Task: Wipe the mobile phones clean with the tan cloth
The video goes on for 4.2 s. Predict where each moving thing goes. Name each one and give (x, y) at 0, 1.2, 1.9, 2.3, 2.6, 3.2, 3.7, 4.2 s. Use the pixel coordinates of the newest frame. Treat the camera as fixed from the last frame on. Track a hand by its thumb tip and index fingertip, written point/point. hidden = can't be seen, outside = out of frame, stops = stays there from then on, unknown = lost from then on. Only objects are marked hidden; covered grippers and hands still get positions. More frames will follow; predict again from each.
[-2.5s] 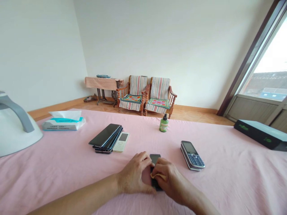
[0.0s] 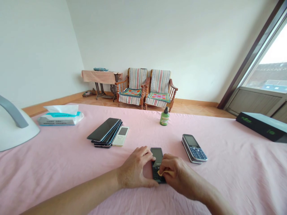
tan cloth: (160, 173) (163, 173) (165, 173) (165, 173) (178, 165) (164, 168) (163, 169) (162, 166)
left hand: (159, 189)/(156, 163) (159, 188)/(157, 162) (159, 188)/(157, 162) (160, 191)/(158, 162) (156, 183)/(157, 160) (153, 179)/(156, 158) stops
right hand: (167, 174)/(159, 179) (170, 176)/(163, 180) (171, 175)/(165, 179) (173, 176)/(166, 179) (178, 166)/(171, 169) (169, 169)/(163, 173) stops

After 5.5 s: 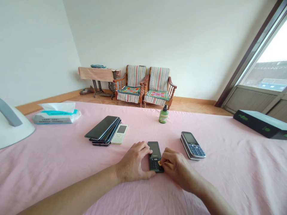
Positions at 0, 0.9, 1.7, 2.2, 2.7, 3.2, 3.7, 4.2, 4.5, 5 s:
tan cloth: (161, 162) (161, 162) (176, 164) (156, 167) (156, 166) (162, 166) (156, 167) (158, 166) (154, 166) (158, 166)
right hand: (169, 167)/(163, 171) (168, 166)/(162, 169) (170, 159)/(166, 163) (161, 166)/(158, 176) (164, 168)/(159, 178) (168, 169)/(160, 177) (165, 168)/(158, 177) (165, 169)/(156, 174) stops

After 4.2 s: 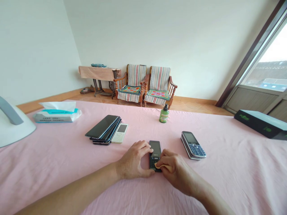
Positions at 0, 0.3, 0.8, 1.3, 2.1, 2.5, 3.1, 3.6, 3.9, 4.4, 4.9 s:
tan cloth: (158, 165) (154, 165) (158, 165) (158, 165) (157, 167) (157, 166) (152, 167) (156, 167) (151, 167) (155, 166) (160, 167)
right hand: (165, 168)/(156, 173) (162, 167)/(155, 173) (164, 167)/(155, 172) (164, 167)/(156, 172) (163, 169)/(157, 176) (162, 169)/(154, 173) (160, 170)/(151, 173) (163, 169)/(155, 174) (159, 168)/(152, 174) (161, 169)/(153, 172) (164, 170)/(156, 175)

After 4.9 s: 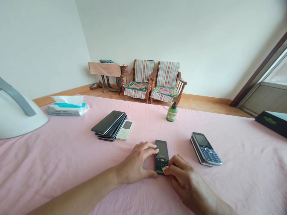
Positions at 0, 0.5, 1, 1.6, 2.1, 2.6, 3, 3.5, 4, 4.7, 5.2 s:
tan cloth: (165, 170) (159, 169) (160, 171) (157, 171) (165, 173) (169, 173) (170, 169) (164, 169) (163, 170) (164, 171) (160, 170)
right hand: (171, 174)/(162, 178) (168, 174)/(159, 179) (167, 175)/(157, 179) (167, 175)/(158, 181) (173, 175)/(163, 180) (178, 176)/(170, 182) (178, 173)/(168, 174) (171, 173)/(162, 176) (170, 173)/(162, 176) (170, 173)/(160, 176) (167, 173)/(158, 177)

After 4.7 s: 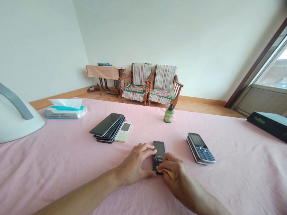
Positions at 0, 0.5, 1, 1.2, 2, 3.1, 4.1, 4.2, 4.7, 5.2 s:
tan cloth: (162, 170) (158, 170) (164, 170) (159, 170) (162, 171) (163, 171) (169, 168) (164, 168) (163, 168) (159, 167)
right hand: (168, 172)/(158, 176) (165, 172)/(156, 176) (168, 172)/(158, 176) (167, 172)/(157, 176) (169, 172)/(160, 176) (172, 173)/(162, 176) (172, 170)/(165, 175) (171, 171)/(162, 174) (168, 170)/(159, 173) (165, 169)/(156, 173)

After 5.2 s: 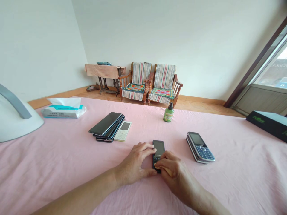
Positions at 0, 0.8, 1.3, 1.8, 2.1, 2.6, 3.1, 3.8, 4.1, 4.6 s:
tan cloth: (159, 167) (160, 167) (156, 167) (155, 161) (161, 165) (167, 166) (161, 166) (158, 164) (156, 164) (171, 164)
right hand: (165, 168)/(156, 172) (163, 168)/(155, 172) (162, 168)/(153, 172) (162, 164)/(151, 167) (167, 167)/(158, 170) (170, 168)/(163, 172) (168, 168)/(159, 171) (165, 167)/(156, 170) (162, 166)/(153, 171) (174, 167)/(167, 169)

